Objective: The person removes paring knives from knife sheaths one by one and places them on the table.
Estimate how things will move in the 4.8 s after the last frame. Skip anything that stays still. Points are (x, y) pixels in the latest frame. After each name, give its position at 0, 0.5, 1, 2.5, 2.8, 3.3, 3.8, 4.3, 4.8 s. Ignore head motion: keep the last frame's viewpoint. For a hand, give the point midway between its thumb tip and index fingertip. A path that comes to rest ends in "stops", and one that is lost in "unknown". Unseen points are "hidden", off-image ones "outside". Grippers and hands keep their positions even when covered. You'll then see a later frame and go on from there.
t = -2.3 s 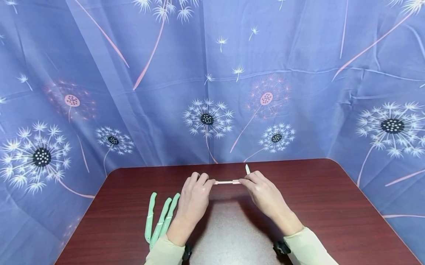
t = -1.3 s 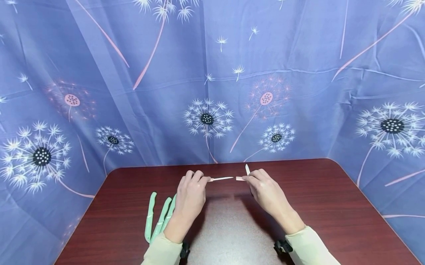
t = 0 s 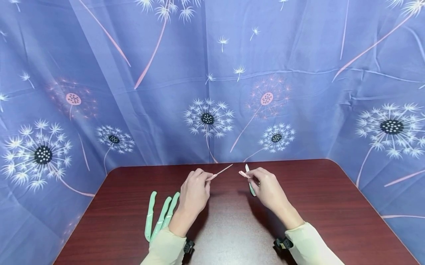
pink paring knife: (214, 176) (218, 174) (221, 171) (230, 177) (231, 179) stops
pink knife sheath: (246, 175) (247, 173) (248, 173) (242, 178) (241, 179) stops
left hand: (213, 178) (218, 177) (222, 177) (233, 179) stops

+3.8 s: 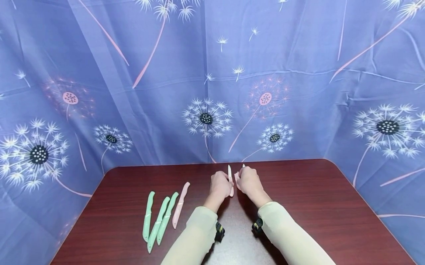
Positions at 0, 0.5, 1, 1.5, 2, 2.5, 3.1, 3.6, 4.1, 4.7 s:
pink paring knife: (183, 197) (183, 197) (183, 197) (183, 197) (183, 197) (183, 197) (183, 197) (183, 197) (192, 185) (194, 187)
left hand: (233, 182) (233, 182) (231, 181) (229, 178) (222, 177) (214, 179) (204, 183) (192, 186) (189, 188) (193, 187)
right hand: (242, 179) (241, 179) (241, 179) (242, 177) (242, 178) (241, 183) (237, 189) (229, 197) (224, 201) (218, 203)

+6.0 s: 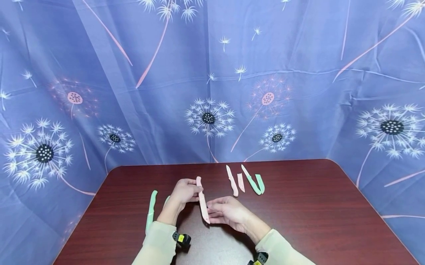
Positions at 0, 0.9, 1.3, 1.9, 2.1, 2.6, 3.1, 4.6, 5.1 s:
pink paring knife: (201, 194) (209, 188) (214, 187) (218, 189) (219, 188) (222, 187) (222, 187) (225, 181) (226, 179)
pink knife sheath: (205, 212) (219, 206) (225, 203) (232, 200) (233, 197) (233, 191) (231, 188) (229, 182) (230, 181)
left hand: (204, 187) (209, 180) (211, 180) (214, 181) (216, 183) (220, 185) (222, 186) (221, 182) (220, 180)
right hand: (210, 206) (219, 203) (224, 201) (232, 199) (235, 197) (237, 193) (235, 190) (236, 184) (238, 182)

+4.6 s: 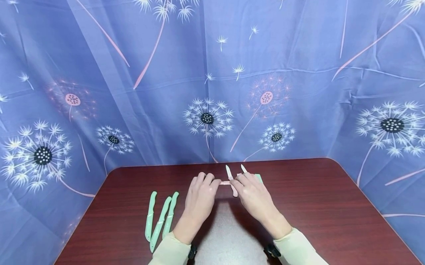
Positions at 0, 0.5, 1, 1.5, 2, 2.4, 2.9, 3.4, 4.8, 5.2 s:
pink paring knife: (220, 183) (221, 181) (220, 182) (220, 182) (218, 181) (217, 179) (216, 179) (215, 179) (213, 178) (211, 177)
pink knife sheath: (228, 183) (229, 181) (229, 182) (230, 181) (232, 180) (234, 179) (234, 179) (235, 178) (236, 177) (238, 176)
left hand: (220, 183) (219, 181) (220, 181) (218, 180) (217, 179) (216, 178) (215, 178) (214, 177) (211, 176) (209, 176)
right hand: (235, 184) (238, 182) (238, 183) (239, 181) (240, 181) (240, 180) (240, 180) (241, 179) (245, 179) (246, 178)

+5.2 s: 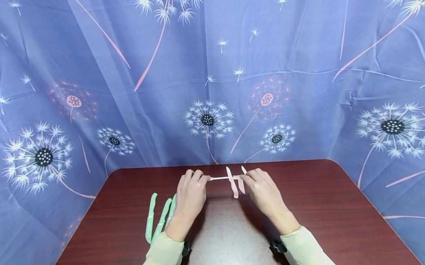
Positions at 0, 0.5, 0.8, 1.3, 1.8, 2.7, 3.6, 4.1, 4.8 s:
pink knife sheath: (238, 177) (238, 177) (238, 177) (238, 176) (235, 175) (228, 174) (224, 180) stops
left hand: (209, 178) (206, 177) (206, 177) (206, 177) (210, 176) (213, 178) (216, 179) stops
right hand: (247, 180) (246, 179) (245, 179) (241, 178) (236, 175) (232, 175) (228, 177) (226, 179) (226, 182)

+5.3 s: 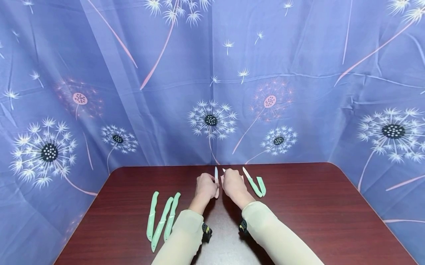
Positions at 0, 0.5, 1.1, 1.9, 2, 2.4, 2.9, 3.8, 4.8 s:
green paring knife in sheath: (171, 216) (171, 216) (171, 216) (171, 216) (171, 216) hidden hidden (180, 197) (176, 219)
left hand: (219, 182) (219, 183) (217, 181) (211, 183) (209, 183) (200, 188) (187, 195) (179, 201) (180, 203)
right hand: (227, 181) (226, 182) (227, 182) (225, 183) (226, 184) (227, 190) (224, 200) (213, 208) (206, 210)

